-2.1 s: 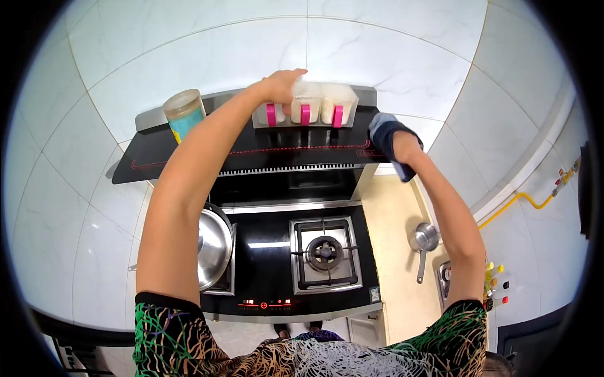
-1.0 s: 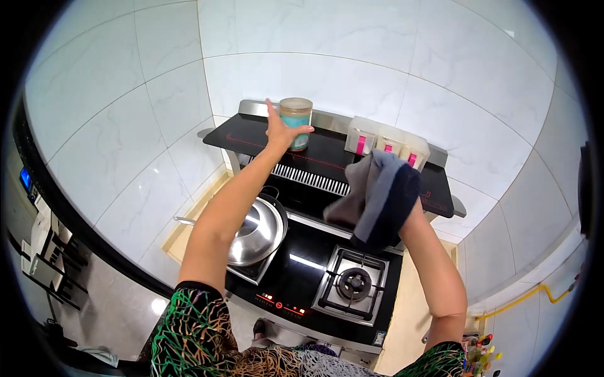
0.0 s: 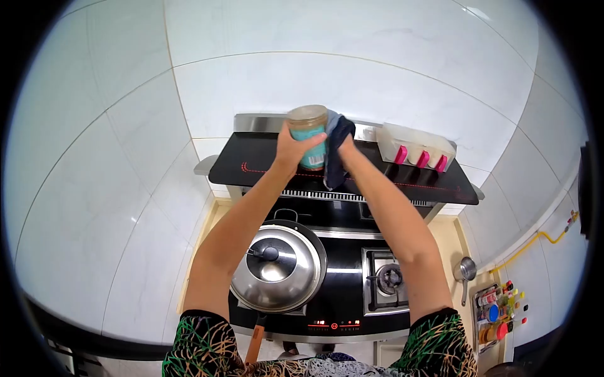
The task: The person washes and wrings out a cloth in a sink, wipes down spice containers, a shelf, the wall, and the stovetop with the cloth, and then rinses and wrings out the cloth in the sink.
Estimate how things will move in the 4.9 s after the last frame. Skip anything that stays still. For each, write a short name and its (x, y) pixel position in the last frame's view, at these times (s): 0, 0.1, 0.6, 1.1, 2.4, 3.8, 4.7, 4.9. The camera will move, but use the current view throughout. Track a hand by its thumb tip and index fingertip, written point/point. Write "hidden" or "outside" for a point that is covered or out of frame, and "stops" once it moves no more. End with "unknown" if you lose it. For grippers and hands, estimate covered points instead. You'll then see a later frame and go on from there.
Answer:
navy and grey cloth: (338, 143) (327, 146) (338, 121) (240, 121) (258, 170) (221, 167) (180, 145) (175, 120)
jar with teal label: (309, 138) (292, 130) (202, 129) (180, 135) (292, 119) stops
left hand: (323, 139)/(308, 116) (305, 124)/(289, 114) (217, 122)/(192, 117) (194, 129)/(174, 123) (301, 125)/(291, 101) (221, 153)/(222, 158) (205, 122)/(207, 116) (193, 91)/(192, 87)
right hand: (324, 128)/(322, 125) (313, 140)/(314, 132) (321, 126)/(324, 118) (243, 136)/(240, 132) (246, 185)/(240, 174) (224, 146)/(229, 149) (235, 241)/(236, 247) (246, 252)/(246, 257)

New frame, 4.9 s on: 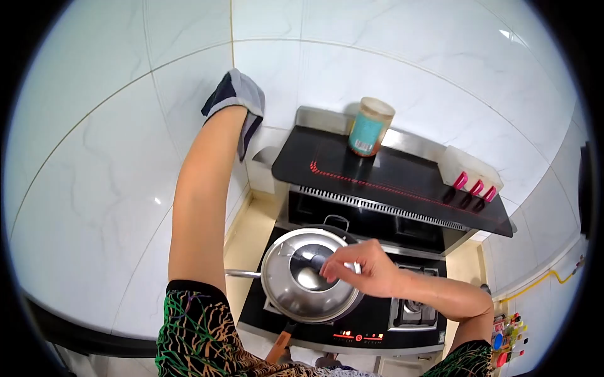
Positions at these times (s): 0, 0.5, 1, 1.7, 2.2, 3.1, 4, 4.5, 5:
navy and grey cloth: (237, 101) (292, 58) (397, 41) (459, 91) (492, 122) (519, 42) (530, 208) (517, 208) (488, 257)
left hand: (265, 72)/(262, 68) (300, 39)/(288, 36) (415, 29)/(405, 12) (472, 99)/(479, 85) (480, 139)/(503, 130) (511, 53)/(517, 37) (520, 135)/(534, 121) (557, 201)/(558, 182) (499, 285)/(512, 281)
right hand: (335, 268)/(333, 273) (456, 239)/(454, 242) (484, 84)/(479, 78) (471, 95)/(477, 72) (497, 131)/(510, 106) (525, 53)/(526, 39) (535, 221)/(532, 209) (516, 215)/(505, 215) (503, 237)/(498, 231)

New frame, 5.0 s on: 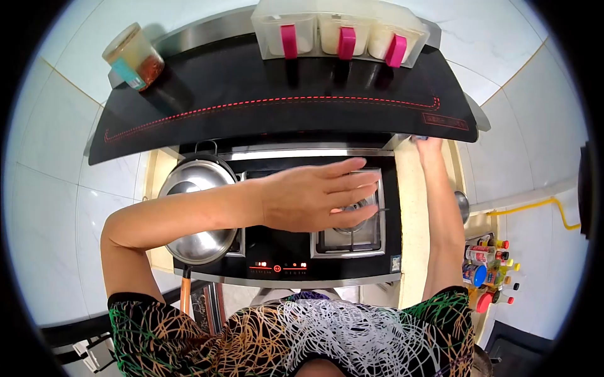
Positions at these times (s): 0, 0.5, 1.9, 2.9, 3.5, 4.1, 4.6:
navy and grey cloth: (420, 138) (384, 133) (334, 138) hidden (409, 140) (299, 144) (228, 142)
left hand: (342, 208)/(371, 204) (346, 208)/(379, 197) (316, 133)/(319, 128) (411, 109)/(418, 104) (398, 142)/(399, 125) (281, 133)/(282, 129) (238, 132)/(236, 135)
right hand: (438, 110)/(432, 102) (422, 106)/(417, 96) (354, 113)/(338, 112) (449, 110)/(452, 103) (422, 131)/(424, 121) (306, 130)/(307, 125) (260, 127)/(252, 125)

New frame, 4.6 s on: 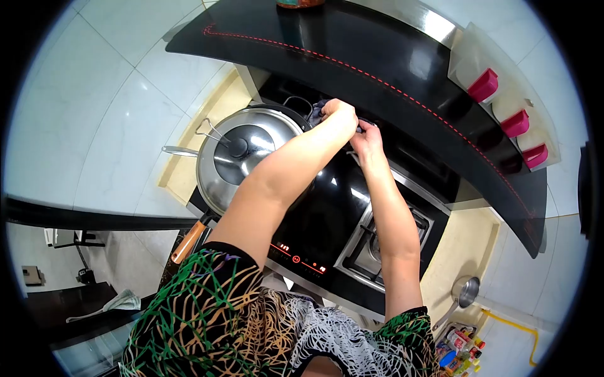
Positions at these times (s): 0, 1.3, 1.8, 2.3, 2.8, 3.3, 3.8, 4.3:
navy and grey cloth: (321, 113) (314, 114) (301, 109) (284, 106) (294, 109) (289, 99) (306, 110) (306, 103)
left hand: (337, 109)/(332, 111) (281, 99)/(279, 109) (277, 109)/(294, 106) (270, 103)/(269, 103) (266, 101)/(264, 99) (268, 80)/(263, 81) (283, 92)/(280, 90) (277, 85)/(276, 81)
right hand: (361, 118)/(354, 112) (320, 109)/(305, 113) (301, 125)/(298, 115) (307, 127)/(309, 121) (325, 119)/(322, 118) (320, 105)/(320, 99) (333, 116)/(335, 118) (343, 108)/(344, 109)

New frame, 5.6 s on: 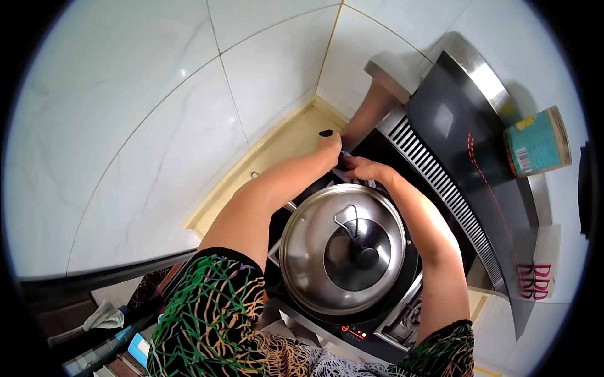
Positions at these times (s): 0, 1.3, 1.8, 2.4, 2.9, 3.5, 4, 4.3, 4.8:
navy and grey cloth: (342, 158) (358, 147) (344, 162) (326, 163) (345, 149) outside outside outside outside
left hand: (331, 130)/(334, 141) (381, 128)/(378, 115) (348, 158)/(342, 142) (331, 146)/(330, 145) (336, 87)/(324, 92) outside outside outside outside
right hand: (346, 180)/(340, 161) (402, 187)/(394, 188) (408, 198)/(399, 200) (422, 243)/(414, 242) (440, 332)/(435, 330) outside outside outside outside

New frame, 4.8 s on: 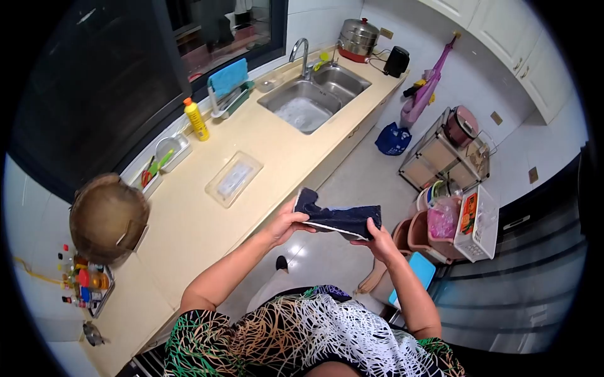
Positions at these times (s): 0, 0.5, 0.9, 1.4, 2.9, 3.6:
navy and grey cloth: (337, 218) (363, 117) (318, 98) (301, 111) (308, 125) (321, 121)
left hand: (307, 217)/(315, 198) (331, 95)/(334, 97) (308, 108)/(302, 109) (300, 116)/(289, 111) (292, 125)/(280, 122) (311, 107)/(309, 110)
right hand: (367, 218)/(354, 220) (388, 129)/(382, 123) (346, 98)/(341, 90) (313, 113)/(308, 103) (318, 117)/(316, 116) (312, 118)/(311, 124)

